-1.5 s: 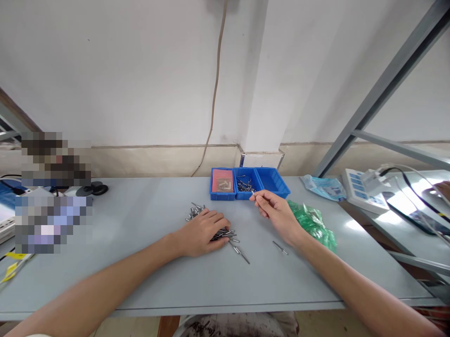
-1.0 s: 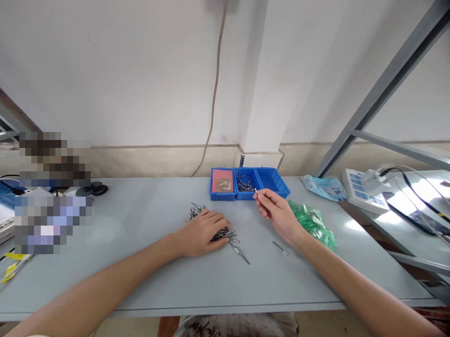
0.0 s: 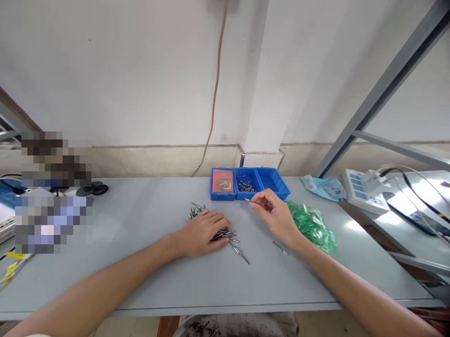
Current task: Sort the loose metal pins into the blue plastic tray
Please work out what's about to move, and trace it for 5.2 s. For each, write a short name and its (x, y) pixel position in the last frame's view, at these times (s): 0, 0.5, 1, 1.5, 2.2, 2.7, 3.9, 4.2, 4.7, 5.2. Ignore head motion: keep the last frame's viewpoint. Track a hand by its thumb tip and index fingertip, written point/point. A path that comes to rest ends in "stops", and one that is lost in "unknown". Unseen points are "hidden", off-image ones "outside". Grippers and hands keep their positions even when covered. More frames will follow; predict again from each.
metal pin: (249, 200) (249, 197) (253, 194) (251, 198) (253, 192) (256, 193) hidden hidden hidden hidden
metal pin: (280, 247) (280, 247) (280, 247) (280, 247) (280, 247) (280, 247) (280, 247) (280, 247) (277, 245) (264, 237)
right hand: (252, 203)/(253, 203) (253, 199)/(248, 203) (255, 196)/(252, 200) (255, 200)/(254, 202) (256, 196)/(258, 205) (256, 194)/(257, 203) (259, 191)/(255, 188) (250, 213)/(252, 216) (270, 259)/(270, 252) (245, 226)/(245, 232)

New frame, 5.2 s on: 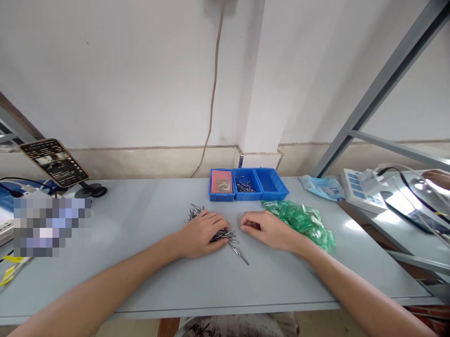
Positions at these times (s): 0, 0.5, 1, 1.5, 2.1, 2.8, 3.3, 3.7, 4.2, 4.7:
metal pin: (263, 238) (251, 231) (241, 226) (244, 209) (252, 199) (252, 194) (251, 196) (250, 196) (251, 196) (246, 200)
right hand: (244, 227)/(244, 233) (247, 223)/(243, 227) (246, 222)/(248, 229) (246, 206)/(245, 215) (253, 197)/(253, 208) (254, 196)/(251, 199) (251, 200)/(252, 199) (252, 198)/(250, 202) (253, 198)/(250, 202) (249, 202)/(246, 207)

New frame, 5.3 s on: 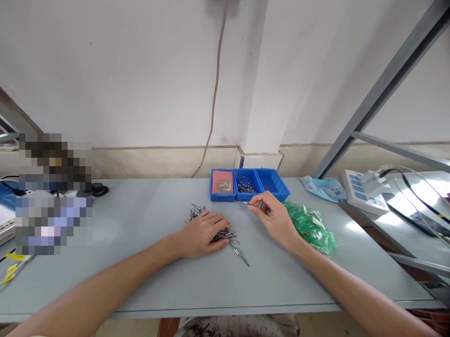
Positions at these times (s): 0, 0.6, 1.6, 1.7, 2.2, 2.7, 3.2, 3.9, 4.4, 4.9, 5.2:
metal pin: (249, 204) (255, 194) (254, 196) (253, 197) (253, 198) (253, 197) (253, 196) (254, 194) (251, 200) stops
right hand: (251, 205)/(251, 206) (257, 195)/(255, 201) (255, 198)/(257, 202) (255, 198)/(257, 201) (255, 200)/(257, 202) (256, 199)/(256, 202) (258, 197)/(256, 204) (256, 197)/(256, 203) (254, 202)/(255, 204) (252, 203)/(252, 206) (253, 199)/(251, 209)

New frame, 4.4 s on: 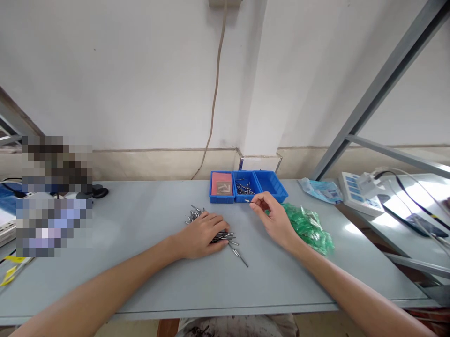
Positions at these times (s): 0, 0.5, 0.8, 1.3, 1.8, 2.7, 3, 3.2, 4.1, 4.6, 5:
metal pin: (250, 201) (247, 205) (248, 202) (257, 198) (256, 195) (248, 203) (248, 202) (249, 200) (251, 199) (257, 196) hidden
right hand: (253, 204)/(254, 206) (251, 204)/(251, 207) (252, 200)/(250, 210) (259, 195)/(257, 206) (257, 196)/(257, 203) (252, 205)/(253, 207) (251, 204)/(252, 207) (252, 200)/(252, 207) (254, 200)/(255, 209) (259, 193)/(259, 202) (257, 193)/(252, 192)

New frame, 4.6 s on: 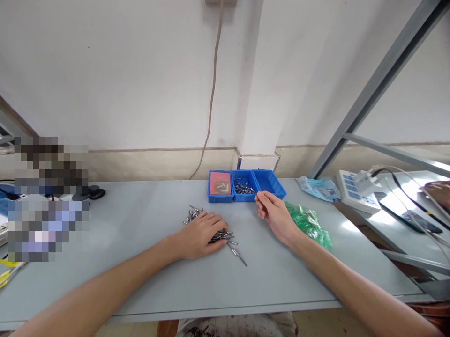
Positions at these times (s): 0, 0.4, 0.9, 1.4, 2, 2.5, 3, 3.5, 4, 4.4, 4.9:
metal pin: (241, 259) (241, 259) (242, 259) hidden hidden (239, 223) (245, 206) (247, 201) (249, 197) (250, 196) (246, 202)
right hand: (257, 192)/(257, 201) (255, 192)/(251, 192) (237, 259)/(241, 236) (237, 243)/(241, 241) (238, 230)/(242, 235) (243, 220)/(244, 225) (247, 207)/(243, 205) (248, 204)/(248, 204) (251, 199)/(248, 204) (252, 198)/(249, 203) (247, 205)/(251, 205)

